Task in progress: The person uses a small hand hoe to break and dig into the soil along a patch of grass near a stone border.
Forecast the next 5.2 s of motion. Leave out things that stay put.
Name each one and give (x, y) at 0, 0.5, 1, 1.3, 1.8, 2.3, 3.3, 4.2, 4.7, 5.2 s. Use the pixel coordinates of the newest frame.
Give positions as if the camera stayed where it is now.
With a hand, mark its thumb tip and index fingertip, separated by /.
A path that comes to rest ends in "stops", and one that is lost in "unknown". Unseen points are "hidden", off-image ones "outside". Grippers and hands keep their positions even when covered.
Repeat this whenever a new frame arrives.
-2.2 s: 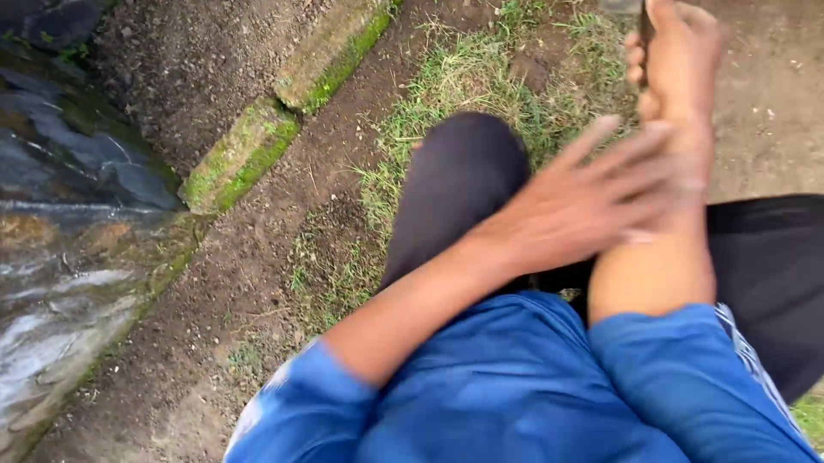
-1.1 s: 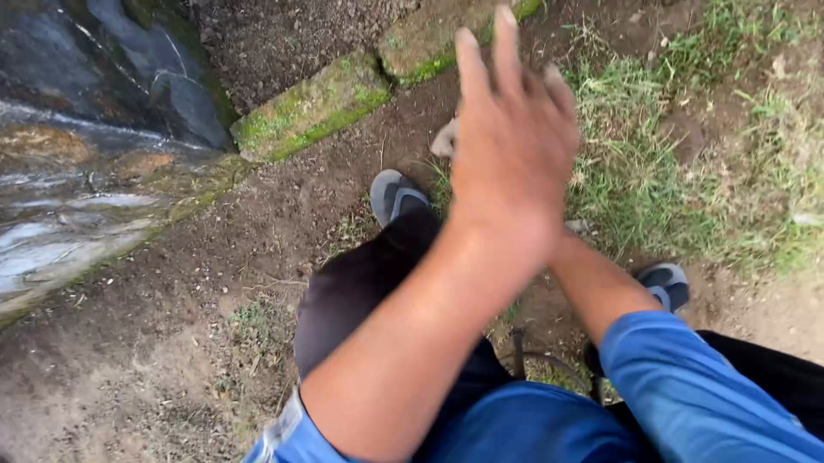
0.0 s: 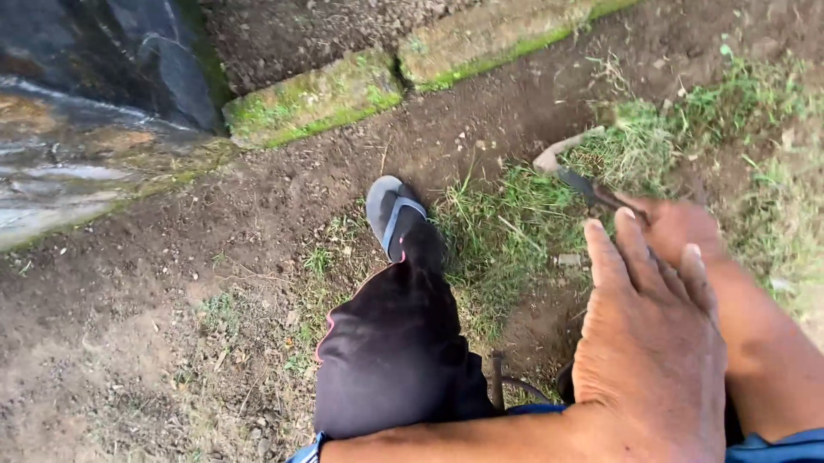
small hand hoe: (582, 185) (590, 92) (589, 149) (597, 106) (621, 153) (449, 184) (446, 190) (501, 322) (492, 334) (521, 299)
left hand: (685, 329)/(684, 248) (678, 333)/(672, 237) (691, 290)/(685, 260) outside/(584, 435) (378, 307)/(381, 250) (435, 247)/(414, 152) (416, 289)/(372, 207) (416, 341)/(383, 261) (448, 330)/(443, 244) (493, 295)/(492, 277)
right hand: (615, 215)/(615, 198) (600, 125)/(610, 124) (611, 190)/(618, 180) (613, 144)/(617, 128) (630, 188)/(644, 182) (454, 204)/(448, 184) (475, 223)/(477, 207) (533, 331)/(527, 296) (547, 344)/(532, 284) (566, 328)/(556, 276)

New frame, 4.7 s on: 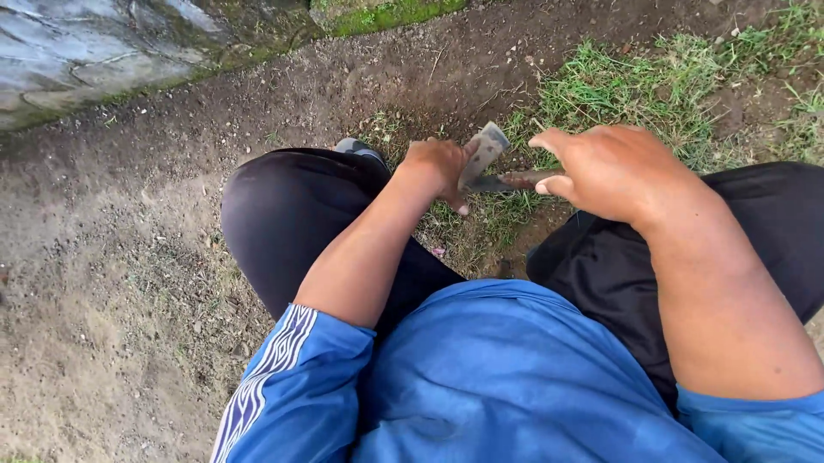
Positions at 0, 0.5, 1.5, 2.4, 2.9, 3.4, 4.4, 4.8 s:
small hand hoe: (498, 181) (532, 178) hidden (453, 135) (471, 150) (457, 241) (515, 136) (576, 64)
left hand: (463, 215)/(472, 142) (509, 186)/(510, 168) (363, 99)/(329, 13) (345, 104)/(313, 69) unknown
right hand: (544, 189)/(541, 139) (565, 188)/(564, 145) (409, 139)/(426, 135) (479, 166)/(476, 144) (510, 183)/(509, 160) (491, 238)/(490, 233) (554, 162)/(553, 152) (599, 77)/(615, 84)

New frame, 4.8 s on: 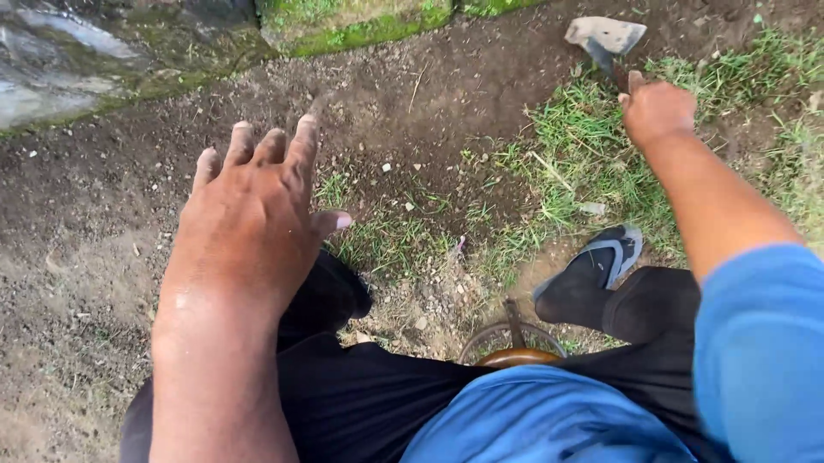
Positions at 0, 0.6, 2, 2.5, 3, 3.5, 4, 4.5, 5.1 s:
small hand hoe: (605, 60) (587, 152) (529, 216) (529, 217) (531, 141) (513, 171) (513, 159) (545, 132) (507, 145)
left hand: (345, 209)/(305, 99) (334, 194)/(313, 163) (373, 184)/(376, 187) (366, 202)/(358, 189) (374, 218)/(378, 203) (222, 225)/(220, 201) outside/(779, 6) (348, 135)/(296, 16) (330, 167)/(276, 57)
right hand: (632, 78)/(649, 87) (636, 201)/(645, 186) (566, 247)/(571, 224) (559, 252)/(565, 228) (562, 178)/(558, 161) (543, 199)/(539, 182) (535, 190)/(537, 174) (565, 165)/(574, 166) (541, 168)/(538, 151)

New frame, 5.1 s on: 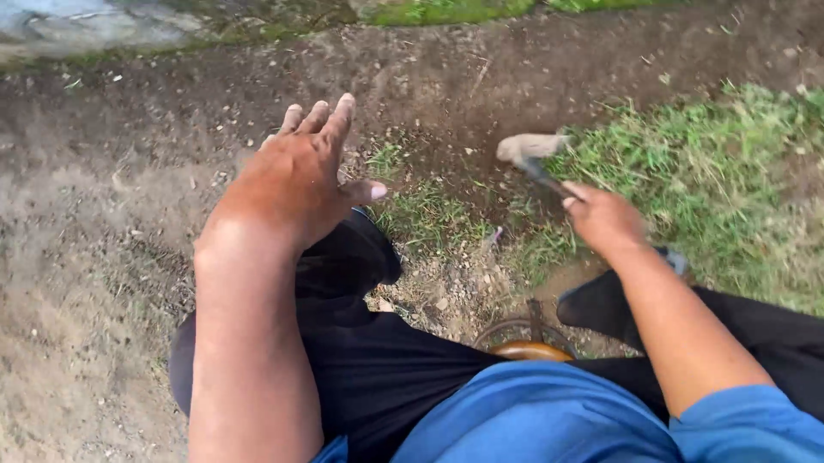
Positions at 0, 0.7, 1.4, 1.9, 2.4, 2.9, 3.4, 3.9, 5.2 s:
small hand hoe: (541, 174) (513, 134) (492, 187) (511, 190) (525, 134) (506, 130) (516, 103) (519, 169) (462, 187)
left hand: (381, 189)/(346, 87) (379, 171)/(330, 82) (366, 164)/(326, 75) (378, 165)/(326, 74) (383, 164)/(333, 70) (388, 163)/(342, 71) (367, 176)/(319, 84) (361, 165)/(326, 80) (366, 129)/(352, 77)
right hand: (572, 200)/(570, 183) (540, 184)/(538, 158) (527, 215)/(525, 191) (537, 219)/(536, 198) (546, 170)/(550, 155) (542, 165)/(543, 138) (554, 125)/(556, 110) (541, 206)/(546, 181) (494, 215)/(493, 194)

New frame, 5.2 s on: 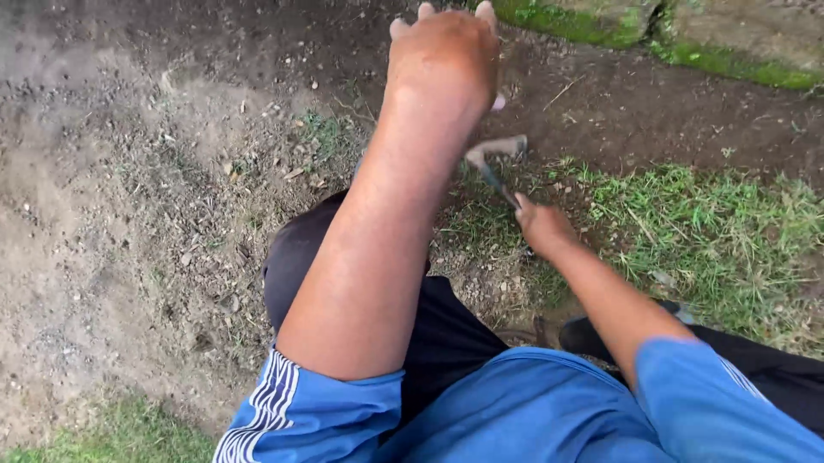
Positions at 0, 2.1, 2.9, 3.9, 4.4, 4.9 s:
small hand hoe: (494, 179) (528, 143) (583, 185) (570, 190) (545, 203) (581, 175)
left hand: (481, 72)/(481, 22) (466, 102)/(449, 47) (547, 114)/(530, 27) (517, 145)/(517, 46) (472, 172)/(460, 73) (525, 115)/(516, 2)
right hand: (522, 209)/(521, 192) (546, 183)/(549, 163) (595, 231)/(604, 227) (593, 221)/(594, 201) (563, 247)/(575, 237) (590, 213)/(597, 192)

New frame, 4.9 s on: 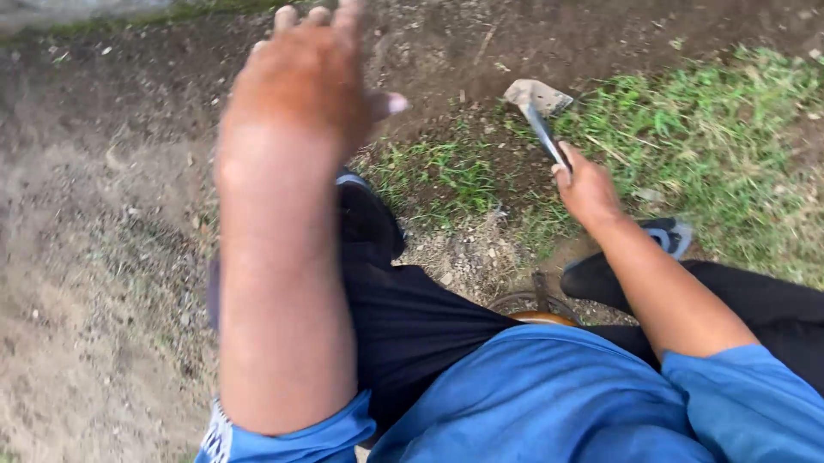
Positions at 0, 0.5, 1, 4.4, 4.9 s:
small hand hoe: (541, 129) (399, 38) (498, 111) (388, 67) (432, 64)
left hand: (403, 103)/outside (546, 126)/(534, 30) outside unknown
right hand: (557, 168)/(563, 143) (431, 67)/(425, 47) (534, 149)/(534, 133) (432, 97)/(428, 89) (461, 88)/(461, 105)

